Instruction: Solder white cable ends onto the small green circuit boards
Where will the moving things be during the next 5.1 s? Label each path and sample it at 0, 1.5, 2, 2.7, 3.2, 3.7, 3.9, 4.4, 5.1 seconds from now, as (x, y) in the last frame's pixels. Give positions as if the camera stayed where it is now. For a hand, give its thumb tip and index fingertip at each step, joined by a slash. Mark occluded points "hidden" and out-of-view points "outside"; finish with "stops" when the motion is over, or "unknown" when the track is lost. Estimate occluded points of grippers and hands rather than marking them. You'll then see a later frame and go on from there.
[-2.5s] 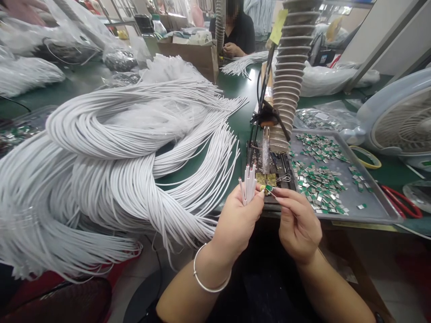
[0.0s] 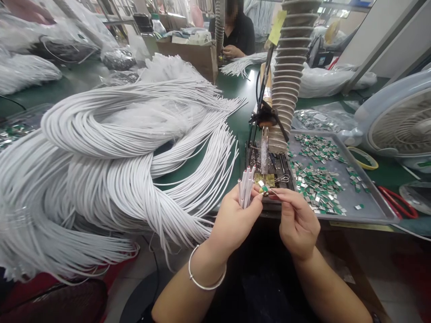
bunch of white cable ends: (246, 187) (246, 184) (250, 217) (238, 201) (239, 197) (245, 197) (247, 198) (248, 203) (246, 192)
thin solder wire: (277, 196) (276, 197) (300, 216) (325, 196) (326, 202) (292, 209) (291, 209) (290, 211) (286, 206)
small green circuit board: (263, 188) (263, 183) (275, 210) hidden hidden hidden hidden hidden hidden
small yellow connector holder: hidden hidden (268, 215) (263, 209) (257, 199) (262, 197) (261, 196) (262, 198) (260, 193)
left hand: (263, 196)/(261, 199) (261, 191)/(261, 195) (263, 213)/(269, 222) (257, 200)/(254, 204) (257, 198)/(253, 200) (264, 199)/(260, 199) (264, 200)/(262, 199) (263, 203)/(262, 202) (265, 197)/(260, 195)
right hand: (282, 204)/(276, 198) (278, 203)/(271, 196) (303, 216)/(295, 207) (299, 180)/(295, 179) (307, 188)/(302, 190) (274, 204)/(271, 201) (272, 204)/(269, 201) (272, 204)/(269, 203) (284, 212)/(280, 200)

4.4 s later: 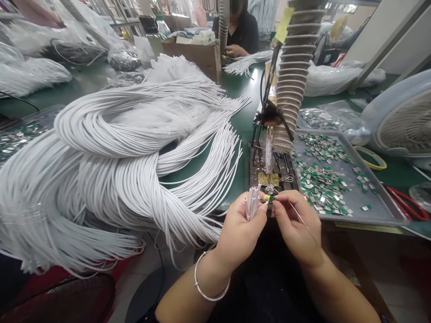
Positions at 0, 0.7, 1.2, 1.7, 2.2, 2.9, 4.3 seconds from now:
bunch of white cable ends: (253, 202) (250, 192) (251, 186) (251, 183) (251, 183) (250, 192) (250, 181)
thin solder wire: (295, 211) (290, 205) (286, 198) (286, 197) (286, 197) (293, 210) (288, 199)
small green circuit board: (271, 199) (269, 193) (271, 188) (273, 186) (272, 185) (271, 195) (268, 182)
small yellow connector holder: (266, 197) (264, 193) (265, 188) hidden hidden (265, 195) hidden
left hand: (267, 202)/(267, 201) (269, 196)/(264, 195) (271, 192)/(265, 189) (266, 188)/(265, 187) (266, 188)/(265, 187) (267, 199)/(265, 203) (267, 189)/(264, 193)
right hand: (276, 204)/(274, 203) (289, 211)/(284, 200) (283, 204)/(276, 199) (283, 201)/(276, 195) (282, 201)/(275, 195) (281, 202)/(274, 197) (282, 197)/(276, 192)

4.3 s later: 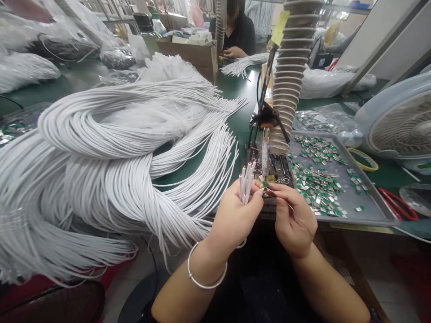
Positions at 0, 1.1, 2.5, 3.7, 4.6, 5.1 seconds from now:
bunch of white cable ends: (246, 183) (248, 194) (244, 184) (238, 207) (237, 199) (245, 203)
thin solder wire: (284, 201) (288, 209) (284, 200) (334, 210) (322, 210) (300, 217)
small green circuit board: hidden hidden hidden hidden (297, 189) (274, 204)
small yellow connector holder: hidden (262, 195) (262, 190) (263, 212) (258, 203) (262, 204)
left hand: (263, 191)/(261, 195) (261, 198)/(261, 201) (261, 189)/(262, 196) (260, 212)/(260, 213) (256, 199)/(254, 203) (262, 205)/(263, 211)
right hand: (278, 200)/(272, 194) (279, 205)/(274, 200) (278, 197)/(271, 194) (314, 195)/(304, 190) (304, 195)/(296, 193) (279, 209)/(275, 207)

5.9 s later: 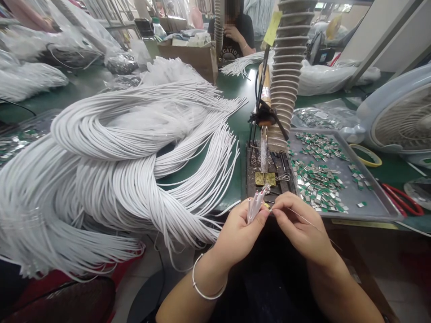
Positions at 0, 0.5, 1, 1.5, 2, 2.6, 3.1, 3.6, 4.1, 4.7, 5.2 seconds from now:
bunch of white cable ends: (255, 205) (249, 202) (253, 206) (255, 208) (261, 211) (265, 217) (254, 209) (254, 209) (254, 211) (250, 195) (250, 191)
thin solder wire: (296, 214) (306, 217) (298, 212) (295, 220) (295, 215) (297, 213) (297, 224) (296, 217) (293, 218) (285, 204) (282, 204)
small green circuit board: (271, 210) (280, 206) (273, 202) (269, 210) hidden hidden (272, 209) (270, 205) (269, 206) (266, 194) (268, 190)
small yellow connector holder: (265, 206) (266, 205) (266, 203) (265, 202) (265, 204) (267, 207) (263, 204) (264, 204) (264, 204) (261, 195) (262, 191)
left hand: (269, 208)/(269, 216) (264, 203)/(266, 211) (266, 205)/(265, 208) (266, 207)/(266, 210) (270, 210)/(270, 213) (270, 216)/(272, 223) (264, 208)/(265, 215) (265, 207)/(266, 216) (264, 209)/(266, 212) (264, 197)/(263, 197) (263, 193)/(264, 192)
right hand: (275, 210)/(275, 216) (285, 208)/(282, 210) (277, 207)/(275, 206) (274, 209)/(270, 213) (273, 209)/(270, 216) (270, 212)/(272, 217) (277, 208)/(275, 216) (276, 207)/(271, 206) (272, 208)/(270, 210) (287, 209)/(283, 201) (279, 204)/(271, 198)

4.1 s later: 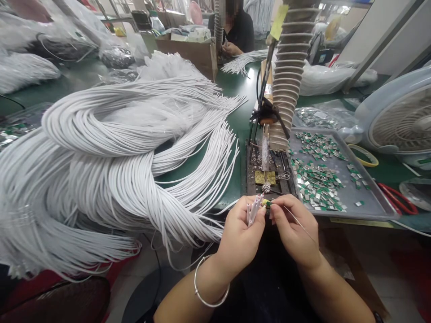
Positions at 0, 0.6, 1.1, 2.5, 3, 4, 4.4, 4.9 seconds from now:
bunch of white cable ends: (255, 209) (250, 193) (250, 189) (250, 181) (249, 188) (250, 192) (249, 184) (249, 180)
thin solder wire: (293, 216) (286, 202) (283, 202) (282, 195) (283, 195) (295, 203) (288, 201) (289, 197)
small green circuit board: (269, 205) (267, 192) (268, 189) (269, 182) (267, 189) (267, 189) (265, 183) (265, 179)
small yellow connector holder: (264, 203) (261, 193) (262, 189) hidden (262, 188) (264, 193) hidden hidden
left hand: (264, 207)/(266, 211) (264, 195)/(263, 195) (263, 192)/(264, 190) (263, 185)/(263, 184) (264, 192)/(263, 192) (265, 196)/(263, 199) (263, 191)/(264, 193) (263, 187)/(264, 189)
right hand: (272, 207)/(270, 209) (287, 208)/(283, 199) (280, 203)/(272, 197) (277, 194)/(270, 189) (283, 199)/(274, 188) (286, 200)/(283, 193) (279, 197)/(274, 192) (277, 193)/(272, 188)

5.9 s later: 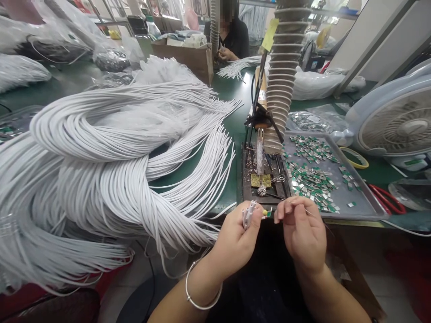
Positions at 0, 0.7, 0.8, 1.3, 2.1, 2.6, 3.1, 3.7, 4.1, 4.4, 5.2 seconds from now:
bunch of white cable ends: (249, 214) (258, 219) (256, 214) (250, 206) (251, 204) (250, 210) (246, 207) (244, 207) (242, 196) (243, 193) (244, 187)
thin solder wire: (294, 206) (331, 199) (328, 198) (325, 199) (293, 218) (296, 215) (289, 213) (285, 213) (282, 208) (287, 217) (285, 211)
small green circuit board: hidden hidden hidden (297, 185) (270, 206) (270, 203) (265, 202) (262, 202) (261, 194) (262, 192) (265, 187)
small yellow connector holder: (264, 214) (265, 229) (263, 227) (262, 217) (265, 212) (262, 206) (259, 200) (258, 200) (256, 195) (257, 192) hidden
left hand: (260, 210)/(265, 218) (261, 232)/(264, 232) (260, 229)/(262, 228) (261, 219)/(259, 221) (262, 212)/(261, 213) (264, 208)/(263, 215) (260, 203)/(261, 206) (262, 205)/(260, 204) (259, 196)/(258, 198) (261, 194)/(258, 195) (260, 188)/(259, 189)
right hand: (299, 204)/(290, 207) (305, 186)/(303, 187) (300, 185)/(300, 187) (301, 185)/(298, 187) (277, 213)/(274, 212) (275, 211)/(273, 206) (270, 208)/(268, 205) (268, 210)/(265, 206) (284, 216)/(284, 198) (278, 211)/(269, 202) (276, 203)/(267, 195)

